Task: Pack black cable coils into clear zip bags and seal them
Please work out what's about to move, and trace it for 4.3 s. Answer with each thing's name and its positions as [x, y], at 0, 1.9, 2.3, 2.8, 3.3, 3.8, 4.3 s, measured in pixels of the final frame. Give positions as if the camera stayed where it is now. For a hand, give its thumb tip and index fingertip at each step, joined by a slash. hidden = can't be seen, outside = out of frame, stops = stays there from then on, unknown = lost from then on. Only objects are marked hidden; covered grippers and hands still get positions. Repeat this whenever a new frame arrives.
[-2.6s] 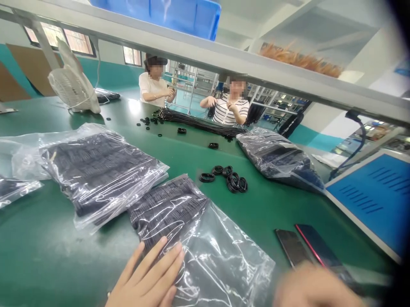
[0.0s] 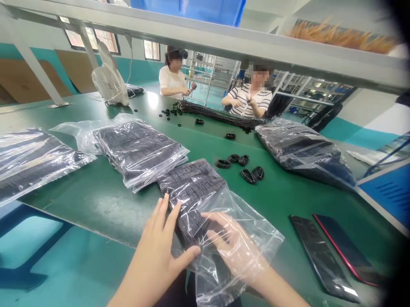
clear zip bag of cable coils: [211, 223] [211, 210] [211, 206] [209, 210] stops
black cable coil: [248, 177] [248, 177] [247, 177] [257, 195] [259, 198] [274, 209] [259, 199]
left hand: [190, 241]/[180, 205] [204, 242]/[213, 220] [208, 251]/[213, 222] [203, 245]/[212, 220] [202, 244]/[212, 220] [202, 243]/[212, 222] [203, 245]/[210, 223]
right hand: [209, 231]/[202, 216] [277, 223]/[264, 220] [252, 182]/[251, 182] [268, 191]/[266, 188] [263, 193]/[253, 189] [286, 211]/[274, 199] [268, 201]/[254, 192]

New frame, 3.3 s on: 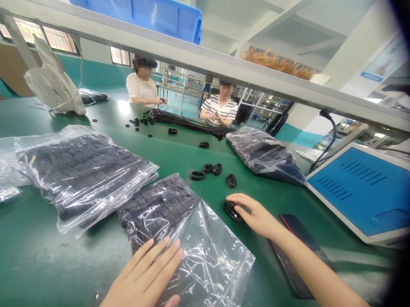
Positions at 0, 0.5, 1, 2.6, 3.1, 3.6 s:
black cable coil: [233, 211] [247, 219] [233, 211] [221, 201] stops
black cable coil: [231, 181] [231, 181] [231, 181] [231, 181] [232, 182] [236, 191]
right hand: [236, 205]/[227, 201] [257, 221]/[246, 208] [241, 213]/[228, 204] [233, 202]/[226, 194] [239, 183]/[228, 177] [242, 197]/[240, 188]

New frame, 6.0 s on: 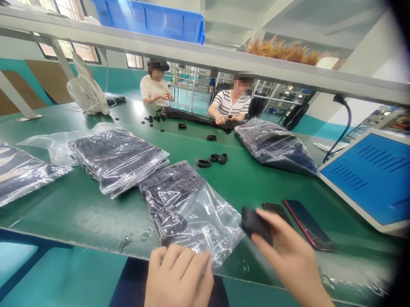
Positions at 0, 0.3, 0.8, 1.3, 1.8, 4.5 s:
clear zip bag of cable coils: [189, 211] [188, 211] [188, 210] [192, 212] [190, 209] [184, 198]
black cable coil: [251, 222] [227, 264] [202, 213] [197, 211] hidden hidden
black cable coil: [261, 227] [234, 269] [204, 214] [198, 210] hidden hidden
left hand: [208, 256]/[210, 257] [208, 254]/[209, 265] [219, 257]/[218, 264] [172, 218]/[167, 197] [171, 221]/[172, 214] [189, 218]/[193, 203]
right hand: [254, 231]/[256, 210] [216, 266]/[213, 247] [193, 210]/[199, 200] [186, 210]/[196, 199] [186, 218]/[191, 204] [213, 172]/[212, 169]

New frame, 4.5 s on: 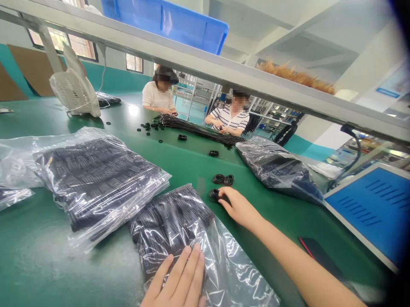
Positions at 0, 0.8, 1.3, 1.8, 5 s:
clear zip bag of cable coils: [192, 247] [198, 253] hidden hidden [201, 271]
black cable coil: [216, 195] [231, 209] [223, 207] [223, 207] [211, 253]
black cable coil: [229, 180] [229, 180] [229, 181] [238, 184] [222, 263]
right hand: [222, 201]/[220, 197] [232, 211]/[224, 198] [237, 192]/[228, 179] [238, 189]/[237, 182] [220, 273]/[215, 244]

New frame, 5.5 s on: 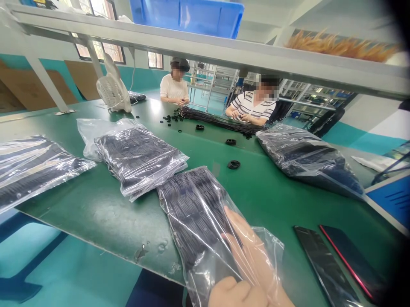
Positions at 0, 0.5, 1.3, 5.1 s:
clear zip bag of cable coils: [211, 230] [211, 223] [214, 220] hidden
black cable coil: [231, 142] [231, 142] [231, 142] [232, 151]
right hand: [230, 233]/[225, 208] [229, 235]/[218, 213] [223, 232]/[214, 210] [231, 156]/[231, 150]

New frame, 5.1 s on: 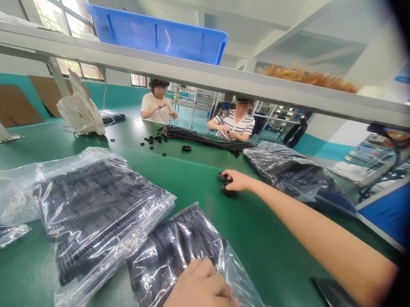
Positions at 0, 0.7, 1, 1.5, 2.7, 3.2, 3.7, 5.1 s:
black cable coil: [229, 189] [259, 258] [261, 267] [301, 295] hidden hidden hidden hidden
black cable coil: [225, 178] [240, 218] stops
right hand: [224, 185]/[223, 177] [284, 282]/[276, 275] [286, 297]/[276, 274] outside/[303, 281] unknown

